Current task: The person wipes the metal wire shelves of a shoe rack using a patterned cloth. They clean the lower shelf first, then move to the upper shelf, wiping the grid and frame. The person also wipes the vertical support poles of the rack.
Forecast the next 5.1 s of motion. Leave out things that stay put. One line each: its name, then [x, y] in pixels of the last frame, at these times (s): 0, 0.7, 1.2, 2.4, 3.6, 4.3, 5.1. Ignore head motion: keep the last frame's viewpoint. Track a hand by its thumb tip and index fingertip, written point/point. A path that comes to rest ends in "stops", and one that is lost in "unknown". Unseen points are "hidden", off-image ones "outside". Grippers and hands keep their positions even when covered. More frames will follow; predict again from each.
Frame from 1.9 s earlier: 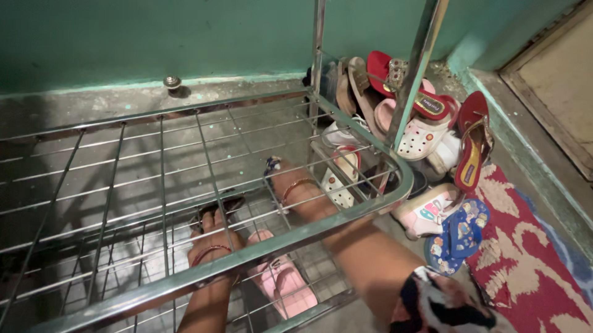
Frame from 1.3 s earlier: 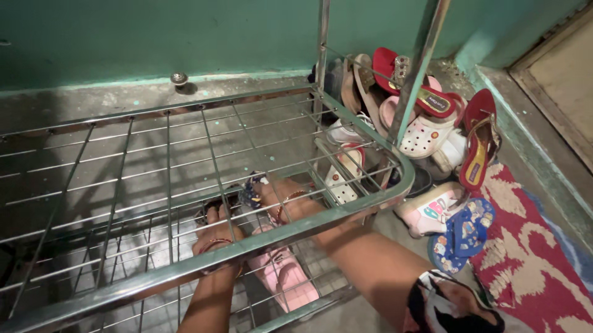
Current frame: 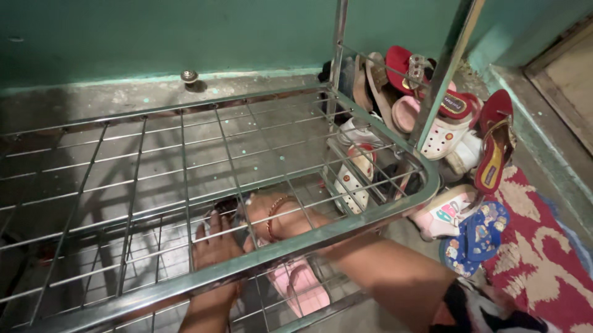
dark blue patterned cloth: [247, 205] [266, 173] [262, 175] [302, 168] [305, 195] [297, 192] [286, 186]
left hand: [249, 242]/[220, 218] [265, 207]/[244, 185] [269, 212]/[247, 190] [267, 214]/[241, 191] [290, 228]/[278, 199] [283, 224]/[280, 190] [290, 211]/[287, 191]
right hand: [250, 229]/[242, 215] [273, 191]/[274, 185] [278, 190]/[276, 181] [311, 183]/[311, 180] [318, 221]/[320, 214] [310, 217]/[312, 210] [327, 249]/[314, 241]

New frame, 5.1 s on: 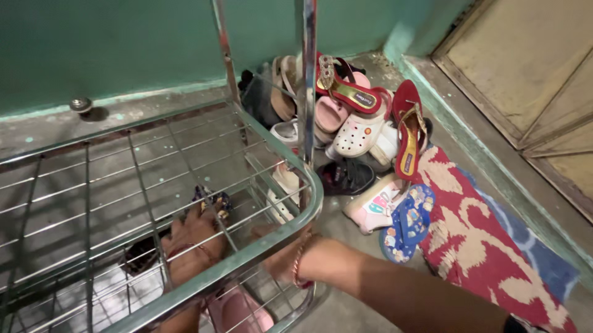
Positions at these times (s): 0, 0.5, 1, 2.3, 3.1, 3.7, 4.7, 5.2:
dark blue patterned cloth: [213, 202] [242, 196] [253, 200] [254, 219] [261, 213] [251, 216] stops
left hand: [220, 227]/[217, 206] [244, 214]/[249, 194] [254, 218]/[254, 196] [243, 233]/[241, 216] [249, 236]/[245, 223] stops
right hand: [268, 259]/[255, 252] [270, 279]/[260, 265] [269, 295]/[272, 285] [257, 293]/[266, 286] [259, 295]/[269, 289] [251, 298]/[262, 287] stops

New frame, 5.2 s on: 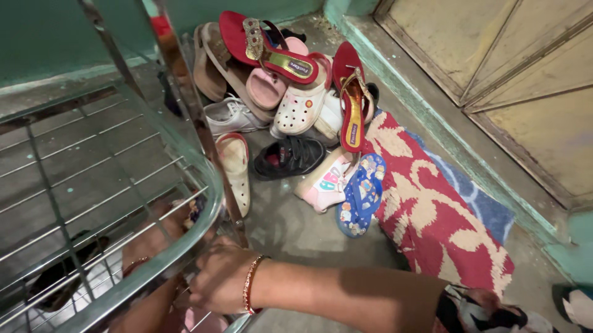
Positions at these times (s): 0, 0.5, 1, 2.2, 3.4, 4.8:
dark blue patterned cloth: [192, 211] [168, 234] [158, 225] [168, 193] [183, 196] [117, 229]
left hand: [185, 237]/[185, 224] [152, 237]/[152, 224] [146, 232]/[147, 220] [159, 209]/[159, 199] [182, 208]/[180, 206] [119, 231]/[122, 232]
right hand: [197, 302]/[211, 292] [191, 265]/[173, 251] [201, 262]/[193, 246] [188, 264]/[173, 248] [199, 259]/[185, 249] [136, 263]/[135, 197]

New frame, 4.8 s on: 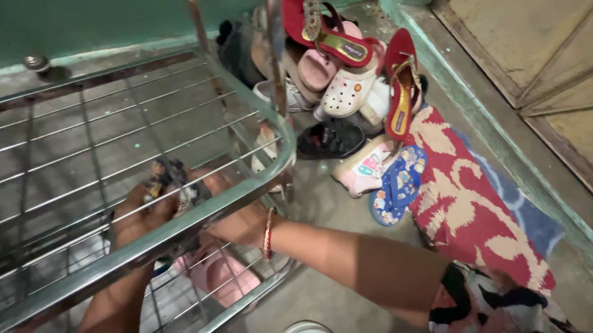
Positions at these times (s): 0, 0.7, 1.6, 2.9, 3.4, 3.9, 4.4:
dark blue patterned cloth: [174, 192] [110, 224] [123, 209] [121, 264] [87, 282] [81, 291] [50, 267]
left hand: [174, 195]/[174, 197] [120, 258]/[114, 235] [118, 267]/[115, 233] [101, 260]/[96, 237] [96, 323]/[89, 293] outside/[79, 307] outside
right hand: [190, 224]/[193, 165] [142, 235]/[121, 219] [136, 228]/[127, 209] [155, 253]/[124, 251] [114, 278]/[92, 283] [106, 296]/[97, 291] [83, 266]/[76, 241]

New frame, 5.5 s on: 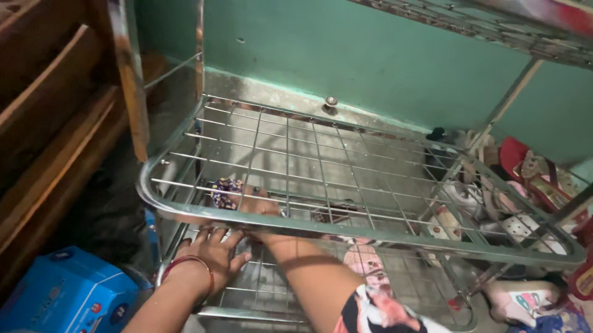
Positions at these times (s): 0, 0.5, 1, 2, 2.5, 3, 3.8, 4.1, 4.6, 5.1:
dark blue patterned cloth: [227, 193] [253, 195] [254, 215] [205, 245] [195, 261] [188, 256] [205, 312] [184, 296] [179, 284] [183, 288]
left hand: [248, 258]/[244, 230] [246, 255]/[240, 232] [237, 251]/[230, 226] [197, 228]/[200, 222] [182, 231]/[199, 227] [175, 271]/[170, 256] [124, 285]/[180, 272] [122, 284]/[176, 269] [119, 285]/[174, 272] [125, 282]/[171, 263]
right hand: [230, 207]/[231, 193] [257, 215]/[261, 203] [261, 229]/[256, 221] [207, 266]/[202, 252] [201, 290]/[194, 274] [196, 274]/[198, 252] [233, 304]/[196, 310] [202, 290]/[165, 291] [192, 278]/[164, 277] [199, 284]/[172, 280]

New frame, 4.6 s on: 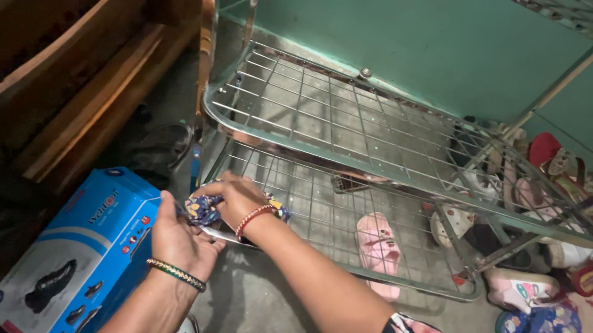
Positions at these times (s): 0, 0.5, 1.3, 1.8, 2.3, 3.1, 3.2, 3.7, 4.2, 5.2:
dark blue patterned cloth: [211, 209] [215, 212] [230, 183] [233, 158] [220, 187] [246, 213] [245, 211] [234, 176] [248, 218] [224, 195]
left hand: [163, 195]/[209, 196] [167, 195]/[207, 188] [166, 196]/[213, 193] [170, 194]/[212, 192] [171, 192]/[215, 191] [179, 193]/[216, 192] [177, 194]/[210, 192] [204, 199]/[212, 198] [233, 193]/[222, 185] [180, 190]/[197, 185]
right hand: [223, 206]/[199, 200] [229, 212]/[206, 203] [237, 182]/[232, 166] [236, 172]/[241, 140] [229, 196]/[214, 182] [207, 218]/[207, 201] [204, 216]/[203, 200] [229, 188]/[233, 168] [253, 232]/[238, 205] [231, 198]/[201, 188]

